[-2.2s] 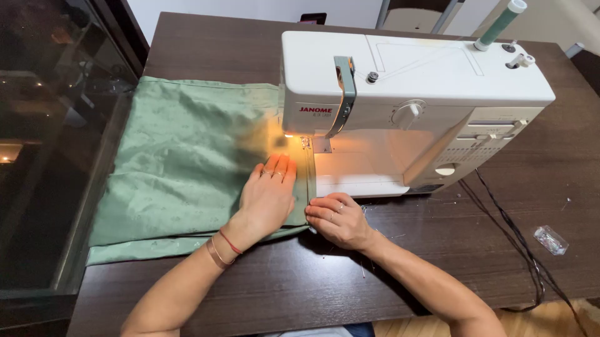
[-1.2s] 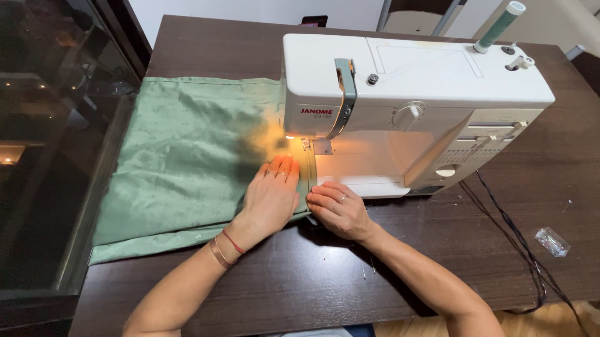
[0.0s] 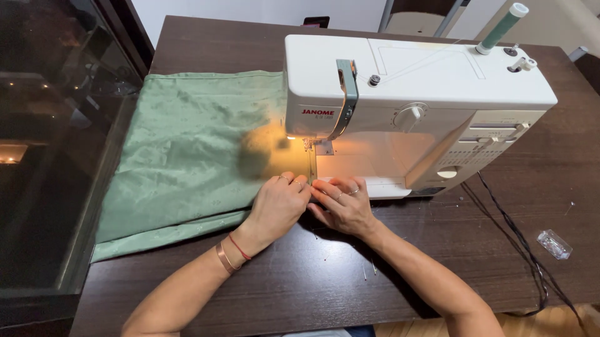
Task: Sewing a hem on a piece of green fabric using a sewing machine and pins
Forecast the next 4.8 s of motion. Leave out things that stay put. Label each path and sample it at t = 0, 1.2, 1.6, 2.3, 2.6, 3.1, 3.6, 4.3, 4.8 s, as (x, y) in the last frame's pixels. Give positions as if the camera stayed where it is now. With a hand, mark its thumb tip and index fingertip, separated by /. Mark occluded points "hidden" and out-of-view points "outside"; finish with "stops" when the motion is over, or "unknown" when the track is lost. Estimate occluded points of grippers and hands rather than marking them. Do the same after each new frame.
left hand: (311, 198)/(301, 196) (304, 184)/(309, 175) (305, 178)/(309, 179) (282, 180)/(276, 190) (314, 211)/(316, 210) (282, 235)/(268, 233) (282, 188)/(279, 195) (303, 228)/(303, 252) (300, 227)/(302, 254)
right hand: (310, 202)/(312, 192) (314, 174)/(313, 165) (315, 169)/(315, 160) (308, 160)/(314, 159) (317, 164)/(311, 157) (313, 160)/(313, 159) (310, 162)/(320, 160) (322, 160)/(320, 162) (324, 159)/(319, 159)

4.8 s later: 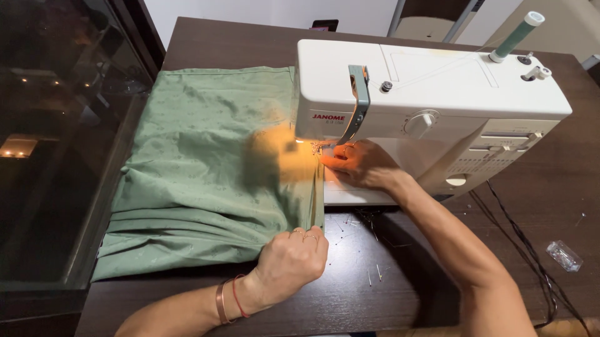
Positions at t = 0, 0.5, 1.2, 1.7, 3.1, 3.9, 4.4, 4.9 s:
sewing pin: (323, 159) (328, 159) (334, 159) (347, 205) hidden hidden hidden hidden
left hand: (308, 230)/(311, 257) (314, 220)/(315, 221) (312, 229)/(316, 235) (318, 242)/(318, 259) (310, 224)/(304, 168) (313, 226)/(307, 171) (309, 225)/(305, 166) (310, 218)/(304, 159)
right hand: (333, 162)/(329, 163) (338, 161)/(344, 164) (341, 160)/(338, 155) (350, 212)/(351, 204) (318, 234)/(319, 234) (321, 218)/(322, 223) (320, 212)/(321, 217) (319, 204)/(321, 209)

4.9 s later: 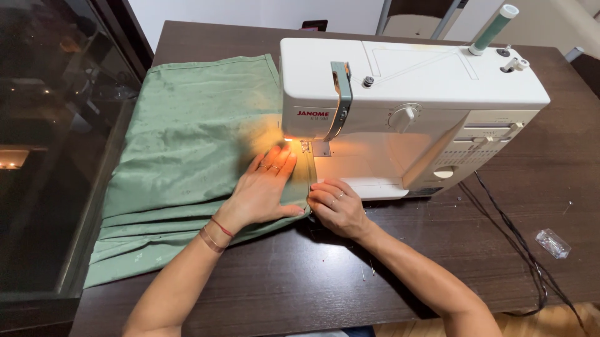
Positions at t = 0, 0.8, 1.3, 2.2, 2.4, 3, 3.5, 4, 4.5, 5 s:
green fabric: (202, 165) (202, 159) (202, 157) (202, 152) (201, 152) (202, 149) (202, 150) (208, 174) (208, 177) (208, 180)
sewing pin: hidden hidden hidden hidden hidden hidden hidden (312, 160) (310, 157) (321, 148)
left hand: (301, 215)/(293, 157) (301, 206)/(292, 148) (306, 196)/(289, 143) (307, 184)/(285, 140) (304, 178)/(285, 133) (271, 198)/(256, 196) (232, 199)/(227, 197) (310, 264)/(314, 275) stops
right hand: (308, 200)/(310, 205) (302, 207)/(308, 190) (301, 203)/(307, 182) (299, 198)/(309, 168) (300, 201)/(308, 166) (301, 198)/(309, 161) (302, 198)/(309, 162) (319, 165)/(314, 161) (308, 157)/(322, 163) (330, 152)/(328, 155)

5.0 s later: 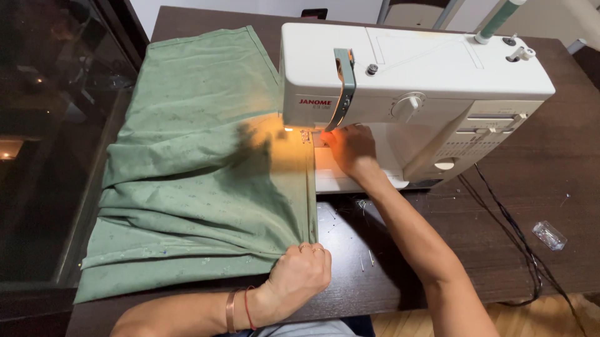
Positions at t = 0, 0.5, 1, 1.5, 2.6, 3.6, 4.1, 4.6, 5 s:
green fabric: (206, 167) (208, 168) (207, 167) (208, 163) (206, 159) (203, 155) (202, 153) (201, 151) (201, 146)
sewing pin: (321, 137) (340, 186) hidden hidden hidden hidden hidden hidden hidden
left hand: (312, 253)/(313, 261) (312, 251)/(313, 259) (315, 254)/(316, 258) (301, 174)/(297, 145) (301, 209)/(297, 152) (297, 202)/(296, 153) (292, 201)/(293, 148) stops
right hand: (330, 141)/(328, 144) (344, 185)/(344, 182) (318, 241)/(308, 236) (313, 238)/(309, 238) (310, 224)/(308, 224) (309, 209)/(304, 206) (306, 202)/(300, 198) (307, 199)/(300, 192) (307, 198)/(304, 191)

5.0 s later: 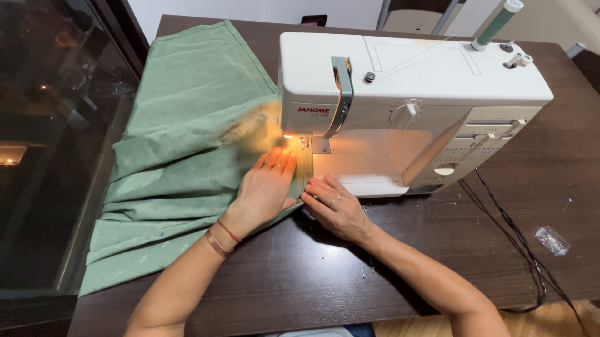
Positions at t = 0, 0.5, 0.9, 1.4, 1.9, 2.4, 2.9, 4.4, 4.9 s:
sewing pin: hidden hidden hidden hidden hidden (306, 157) (311, 152) (346, 195) hidden
left hand: (292, 204)/(294, 155) (301, 197)/(293, 147) (312, 189)/(293, 141) (320, 181)/(295, 139) (318, 181)/(289, 142) (303, 190)/(287, 191) (299, 190)/(287, 201) (255, 229)/(246, 232) (285, 223)/(293, 209)
right hand: (306, 205)/(303, 197) (305, 201)/(306, 187) (301, 201)/(307, 178) (298, 198)/(308, 170) (309, 168)/(306, 156) (312, 163)/(308, 155) (313, 152)/(317, 154) (346, 198)/(351, 193) (332, 202)/(340, 185)

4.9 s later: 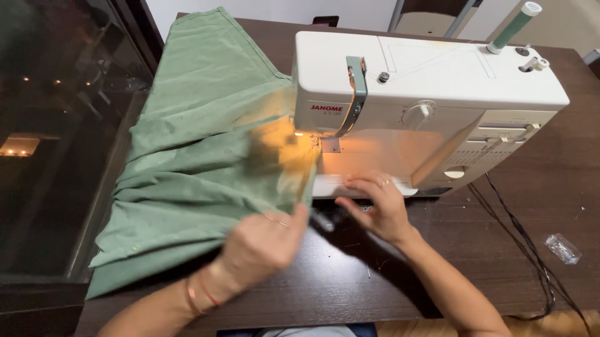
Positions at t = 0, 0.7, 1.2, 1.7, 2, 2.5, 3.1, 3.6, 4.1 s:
green fabric: (210, 152) (216, 165) (214, 166) (213, 167) (213, 164) (214, 163) (214, 158) (213, 155) (213, 152)
left hand: (293, 219)/(302, 206) (312, 193)/(299, 174) (301, 213)/(294, 160) (309, 221)/(305, 166) (308, 217)/(304, 163) (310, 210)/(303, 157) (309, 208)/(305, 165) (309, 202)/(305, 159) (309, 194)/(302, 153)
right hand: (339, 200)/(348, 184) (324, 243)/(320, 241) (318, 241)/(317, 239) (316, 234)/(318, 234) (316, 230)/(319, 228) (318, 224)/(320, 222) (318, 210)/(318, 211) (317, 204)/(316, 203) (311, 201)/(316, 191)

